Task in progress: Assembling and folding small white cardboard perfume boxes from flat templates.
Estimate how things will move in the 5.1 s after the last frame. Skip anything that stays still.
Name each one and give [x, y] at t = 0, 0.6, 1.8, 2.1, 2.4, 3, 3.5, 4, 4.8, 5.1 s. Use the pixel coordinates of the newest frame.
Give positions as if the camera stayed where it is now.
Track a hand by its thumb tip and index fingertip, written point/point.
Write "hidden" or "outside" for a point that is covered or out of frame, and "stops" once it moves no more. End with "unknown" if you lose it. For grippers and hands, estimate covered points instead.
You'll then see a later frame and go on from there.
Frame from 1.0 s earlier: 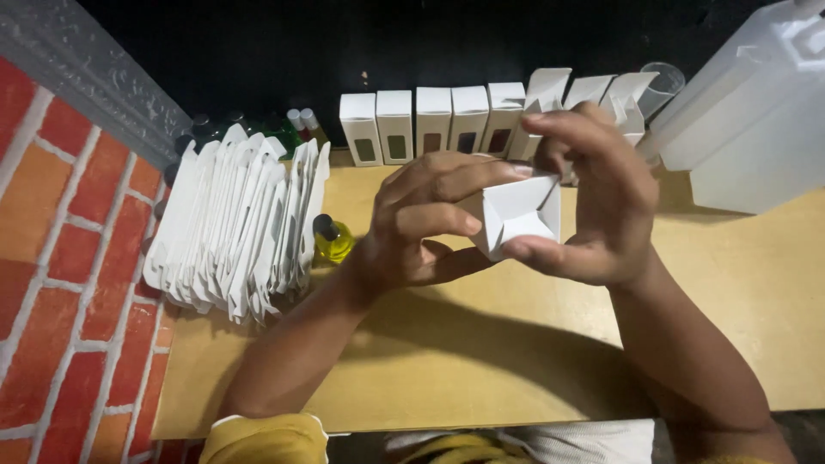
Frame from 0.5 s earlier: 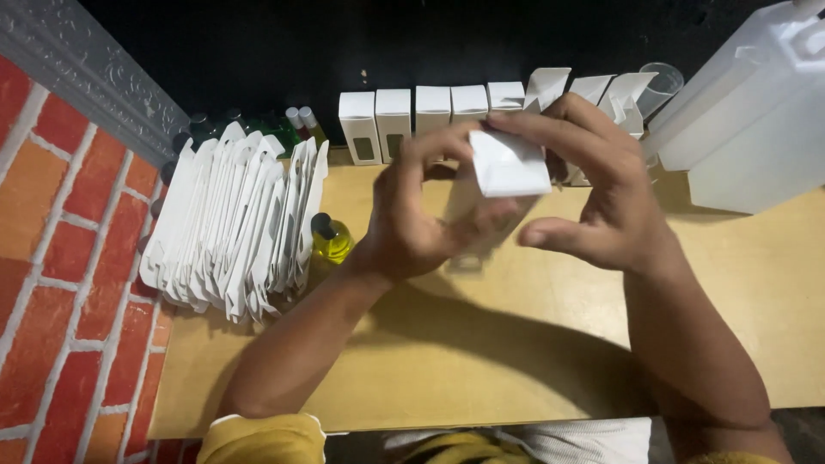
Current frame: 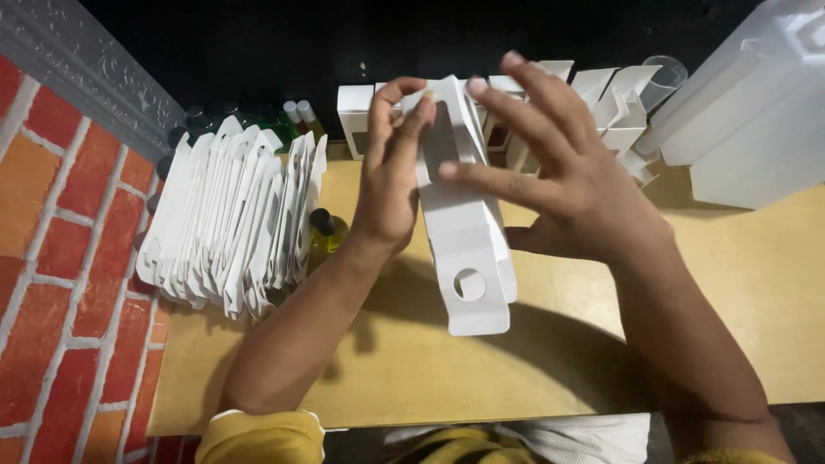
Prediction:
small white cardboard perfume box: [459, 193] [519, 152] [543, 205] [516, 195] [479, 231] [473, 240] [462, 247] [472, 268] [468, 271] [469, 276]
left hand: [418, 113]/[422, 90] [460, 194]/[451, 119] [515, 237]/[513, 189] [504, 239]/[468, 192] [482, 266]/[442, 241] [482, 271]/[436, 242] [436, 261]/[443, 232] [461, 302]/[440, 252] [455, 284]/[440, 251] [462, 295]/[444, 255]
right hand: [460, 205]/[448, 166] [492, 218]/[518, 142] [547, 244]/[562, 259] [525, 247]/[529, 222] [510, 265]/[503, 239] [512, 255]/[521, 231] [498, 268]/[484, 248] [501, 283]/[478, 272] [500, 301]/[485, 278] [490, 295]/[482, 279]

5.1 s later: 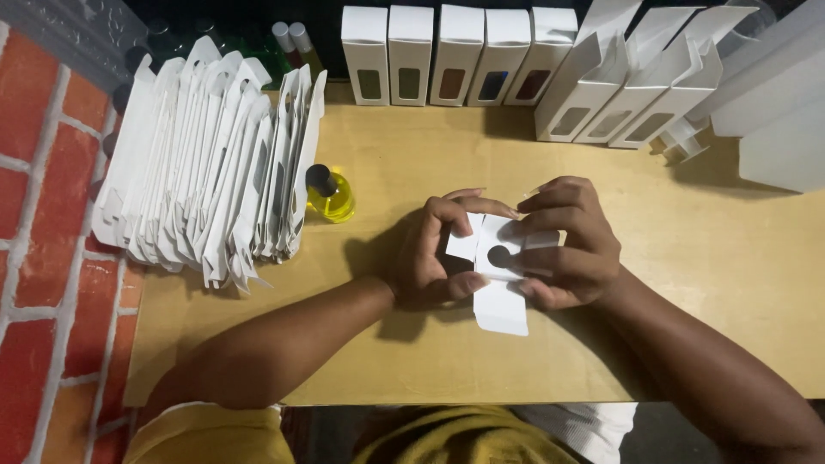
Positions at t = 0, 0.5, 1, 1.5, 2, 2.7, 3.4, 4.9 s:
small white cardboard perfume box: [496, 262] [501, 265] [492, 253] [492, 253] [507, 266] [502, 234] [490, 232] [472, 205]
left hand: [489, 285]/[467, 234] [495, 286]/[469, 235] [489, 263]/[466, 220] [477, 269]/[457, 219] [497, 297]/[482, 235] [498, 292]/[471, 184] [486, 239]/[474, 193] [495, 241]/[483, 197]
right hand: [519, 285]/[509, 264] [546, 292]/[518, 259] [501, 302]/[529, 251] [500, 204]/[526, 195] [522, 209]/[563, 225] [505, 206]/[514, 181] [512, 205]/[508, 185] [494, 185]/[474, 139]

